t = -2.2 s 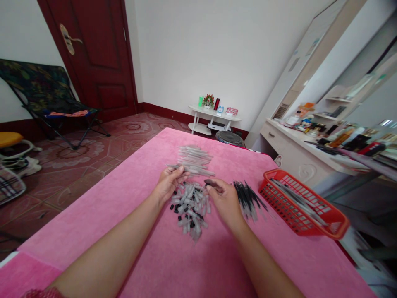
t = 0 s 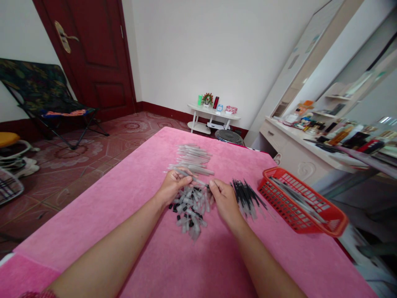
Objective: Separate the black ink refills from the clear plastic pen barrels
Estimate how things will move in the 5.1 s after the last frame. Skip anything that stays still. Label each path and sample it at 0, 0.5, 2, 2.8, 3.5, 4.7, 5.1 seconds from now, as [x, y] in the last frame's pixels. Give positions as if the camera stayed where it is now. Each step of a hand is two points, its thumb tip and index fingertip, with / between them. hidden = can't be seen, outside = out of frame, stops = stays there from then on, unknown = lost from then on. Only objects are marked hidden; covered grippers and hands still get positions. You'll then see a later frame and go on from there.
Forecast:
clear plastic pen: [194, 179] [193, 180] [192, 170] [205, 180] [202, 183] [204, 187] [205, 191]
left hand: [193, 178]/[192, 176] [193, 179]/[193, 176] [191, 173]/[192, 171] [199, 182]/[201, 181] [200, 185]/[200, 189] [202, 187]/[202, 194] [202, 194]/[205, 189]
right hand: [210, 182]/[210, 193] [207, 184]/[208, 193] [215, 196]/[212, 193] [222, 181]/[219, 178] [217, 183]/[212, 182] [218, 187]/[214, 189] [215, 192]/[219, 197]

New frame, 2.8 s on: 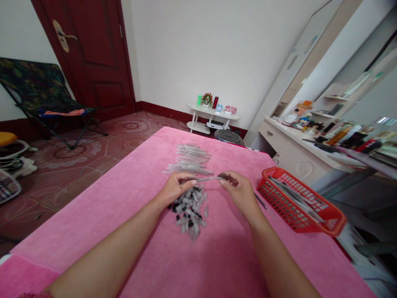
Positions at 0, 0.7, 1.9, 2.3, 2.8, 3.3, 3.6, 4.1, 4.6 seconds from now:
clear plastic pen: [205, 180] [201, 183] [203, 187] [205, 190] [205, 190] [207, 193] [259, 165] hidden hidden
left hand: [198, 182]/[200, 181] [199, 185]/[200, 189] [201, 187]/[201, 194] [201, 194]/[204, 189] [201, 192]/[203, 191] [202, 185]/[202, 184] [187, 171]/[190, 172] [183, 169]/[187, 171] [181, 177]/[186, 174]
right hand: [221, 181]/[218, 178] [216, 183]/[211, 182] [217, 187]/[213, 189] [215, 192]/[218, 197] [216, 191]/[221, 198] [216, 199]/[214, 201] [266, 175]/[263, 173] [263, 174]/[259, 171] [216, 193]/[212, 190]

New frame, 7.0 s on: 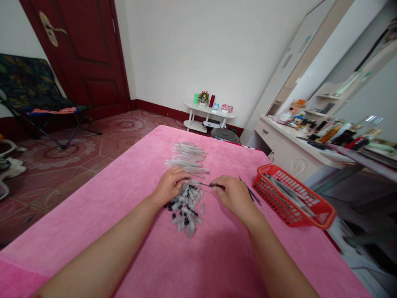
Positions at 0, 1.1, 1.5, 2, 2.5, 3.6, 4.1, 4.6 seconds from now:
clear plastic pen barrel: [188, 180] [172, 167] [171, 167] [173, 168] [174, 168] [177, 170] stops
left hand: [189, 181]/[193, 179] [178, 167]/[178, 166] [178, 167]/[179, 166] [180, 168]/[180, 166] [181, 169]/[181, 167] [184, 171]/[184, 168] stops
right hand: [216, 188]/[210, 187] [200, 201]/[196, 202] [186, 225]/[181, 212] [192, 212]/[186, 210] [192, 212]/[186, 212] [190, 212]/[183, 211] stops

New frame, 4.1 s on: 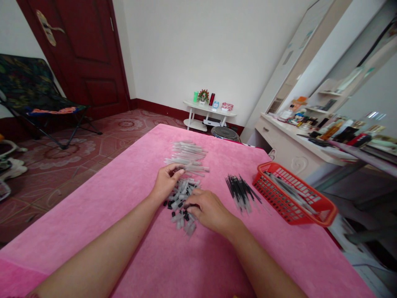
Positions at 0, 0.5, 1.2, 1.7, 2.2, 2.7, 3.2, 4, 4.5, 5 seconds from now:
clear plastic pen barrel: [177, 170] [178, 170] [179, 171] [180, 172] [181, 173] [182, 174] stops
left hand: [184, 171]/[185, 167] [185, 171]/[186, 168] [186, 172]/[187, 169] [187, 173]/[188, 170] [188, 175]/[190, 172] [188, 176]/[190, 173] stops
right hand: [190, 210]/[183, 209] [189, 209]/[183, 209] [189, 209]/[183, 209] [189, 209]/[183, 209] [189, 209]/[183, 209] [189, 209]/[183, 209] [189, 209]/[183, 209] [189, 209]/[183, 208] [197, 199]/[191, 200] [204, 197]/[200, 197]

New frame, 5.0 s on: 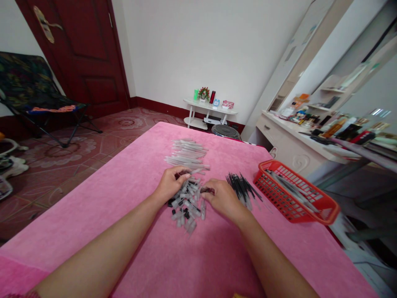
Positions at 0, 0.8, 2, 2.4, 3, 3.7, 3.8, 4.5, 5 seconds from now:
clear plastic pen barrel: [184, 174] [184, 174] [191, 179] stops
small clear pen cap: [201, 193] [200, 184] [207, 178] [205, 180] [207, 180] [205, 182] stops
left hand: [189, 175]/[192, 173] [190, 175]/[192, 173] [194, 180]/[197, 179] stops
right hand: [204, 195]/[200, 195] [202, 187]/[200, 187] [208, 179]/[209, 178] [209, 179]/[207, 183] [208, 180]/[209, 187] [207, 181]/[209, 189] [207, 180]/[210, 191] stops

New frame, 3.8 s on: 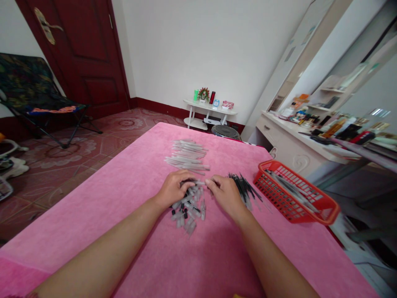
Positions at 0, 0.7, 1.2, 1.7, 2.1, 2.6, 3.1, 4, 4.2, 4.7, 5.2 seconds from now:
right hand: [207, 180]/[210, 191] [206, 181]/[211, 194] [206, 181]/[210, 193] [207, 181]/[211, 191] [207, 182]/[210, 191] [205, 187]/[210, 194] [205, 189]/[209, 194] stops

